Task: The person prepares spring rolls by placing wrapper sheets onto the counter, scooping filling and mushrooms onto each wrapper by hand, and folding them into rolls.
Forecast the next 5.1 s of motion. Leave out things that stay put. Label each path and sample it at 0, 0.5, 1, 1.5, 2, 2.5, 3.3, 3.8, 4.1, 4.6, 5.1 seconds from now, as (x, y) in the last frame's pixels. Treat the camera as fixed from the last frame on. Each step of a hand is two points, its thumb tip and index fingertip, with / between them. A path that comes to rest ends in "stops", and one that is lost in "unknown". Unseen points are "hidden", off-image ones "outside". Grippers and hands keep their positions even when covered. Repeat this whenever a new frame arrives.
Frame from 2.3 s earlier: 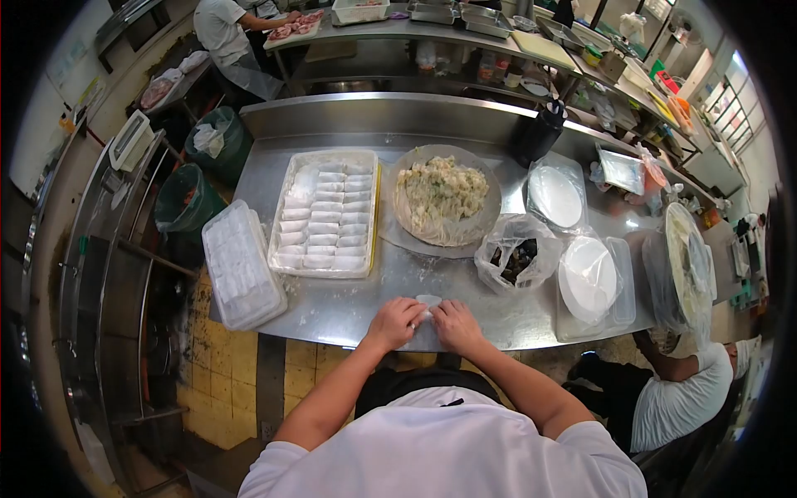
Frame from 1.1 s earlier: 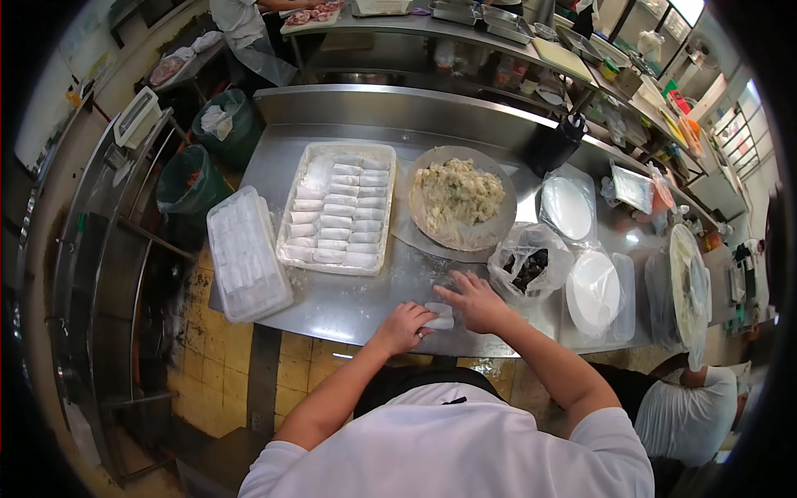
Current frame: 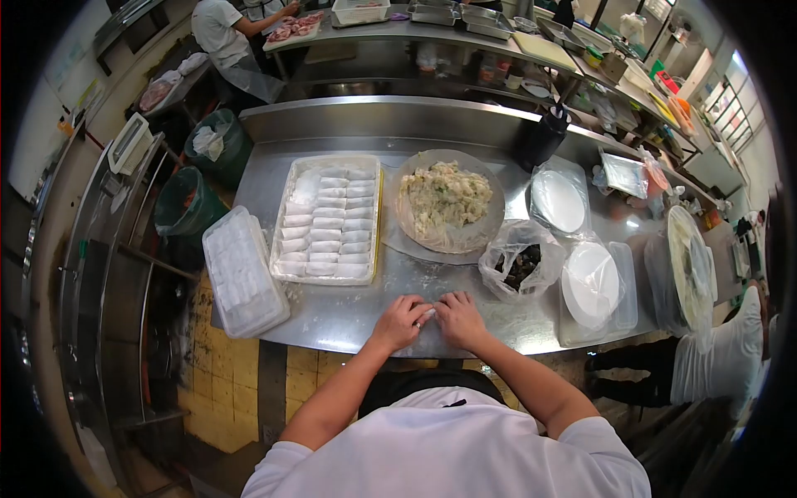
white spring roll: (430, 312) (425, 305) (327, 199) (298, 195) stops
round white wrapper sheet: hidden hidden hidden hidden hidden hidden hidden (597, 281) (600, 280) (497, 331) (421, 314)
left hand: (427, 319)/(429, 307) (389, 315)/(381, 299) (379, 318)/(370, 302) (378, 318)/(368, 302) (379, 319)/(369, 303) (384, 319)/(377, 305) (386, 321)/(379, 306) (452, 332)/(451, 312) (486, 329)/(489, 309) (462, 339)/(479, 321) (393, 346)/(396, 336)
right hand: (438, 319)/(436, 304) (432, 317)/(427, 292) (328, 208)/(326, 198) (300, 200)/(299, 194) (331, 230)/(326, 214) (445, 320)/(446, 301) (412, 266)/(433, 230) (491, 331)/(494, 323) (574, 315)/(577, 312) (471, 351)/(472, 342) (447, 344)/(448, 337)

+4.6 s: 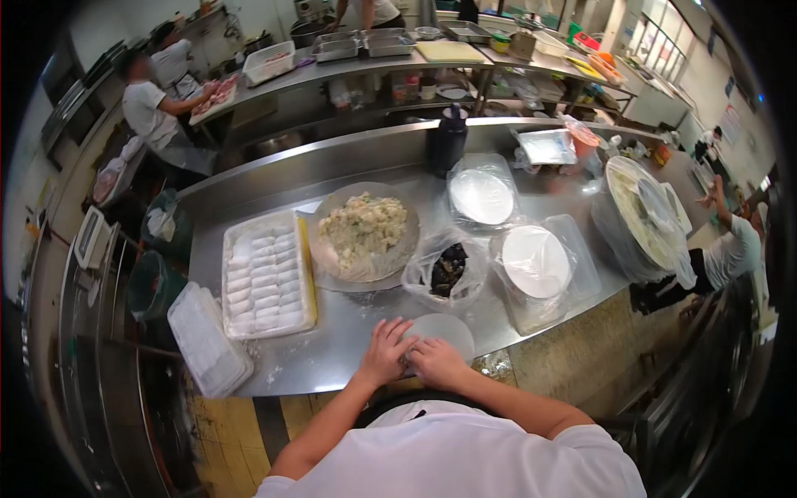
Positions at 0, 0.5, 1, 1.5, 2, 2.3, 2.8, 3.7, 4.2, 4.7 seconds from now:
round white wrapper sheet: (437, 341) (366, 342) (368, 336) stops
portion of vegetable filling: hidden hidden hidden hidden hidden (343, 261) (339, 268) (369, 350) stops
left hand: (407, 357)/(415, 337) (348, 378)/(348, 368) (357, 364)/(359, 355) (356, 361)/(356, 352) (357, 361)/(354, 354) (355, 360)/(353, 354) (357, 361)/(351, 353) stops
right hand: (417, 366)/(415, 357) (398, 364)/(397, 357) (388, 368)/(379, 348) (366, 311)/(361, 291) (342, 260)/(342, 257) (345, 265)/(350, 264) (337, 277)/(335, 268) (377, 353)/(374, 349) (370, 352)/(371, 348) (368, 357)/(369, 350)

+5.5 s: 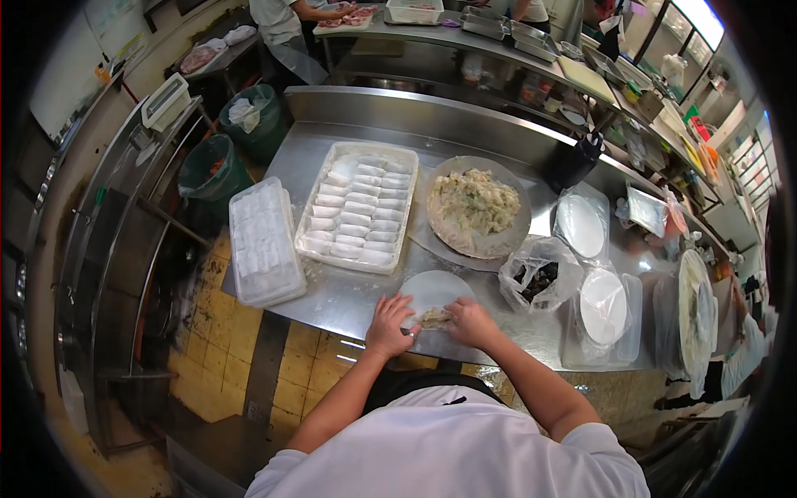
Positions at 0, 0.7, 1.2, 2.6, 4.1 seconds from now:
right hand: (449, 323)/(448, 313) (457, 315)/(457, 310) (474, 262)/(474, 260) (534, 284)/(536, 282) (442, 320)/(438, 312)

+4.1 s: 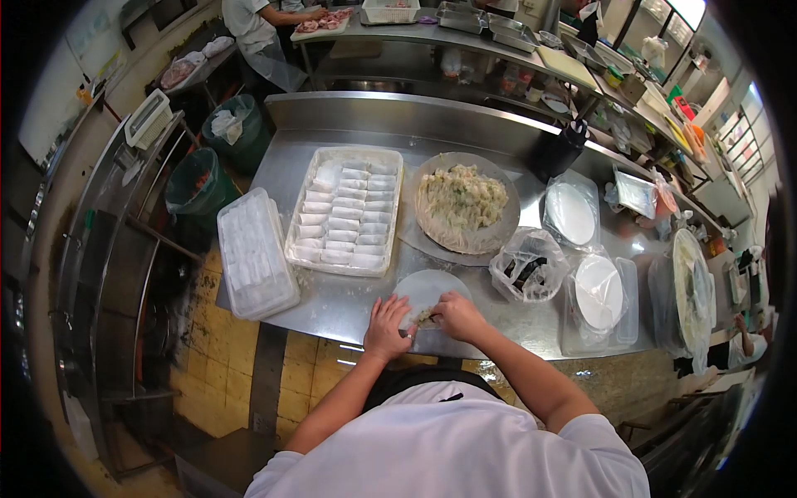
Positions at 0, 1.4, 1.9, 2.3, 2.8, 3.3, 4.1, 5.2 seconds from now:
round white wrapper sheet: (431, 301) (430, 304) (438, 304) (436, 305) (434, 306) (434, 321) stops
left hand: (411, 328)/(409, 308) (410, 330)/(401, 331) (439, 327)/(438, 320) (425, 336)/(429, 316) (420, 333)/(425, 308) (422, 358)/(433, 326) (436, 326)/(432, 325) (436, 330)/(441, 315)
right hand: (438, 318)/(433, 310) (460, 328)/(464, 329) (447, 330)/(450, 327) (445, 334)/(443, 329) (441, 336)/(438, 327) (451, 351)/(445, 326) (445, 338)/(447, 328) (446, 324)/(446, 317)

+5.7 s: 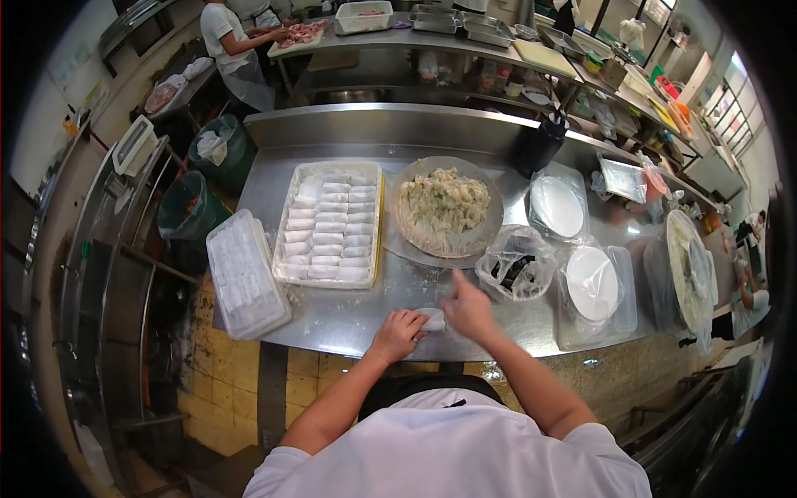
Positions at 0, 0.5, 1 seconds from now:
right hand: (446, 304)/(456, 280) (430, 270)/(424, 253) (454, 329)/(424, 320)

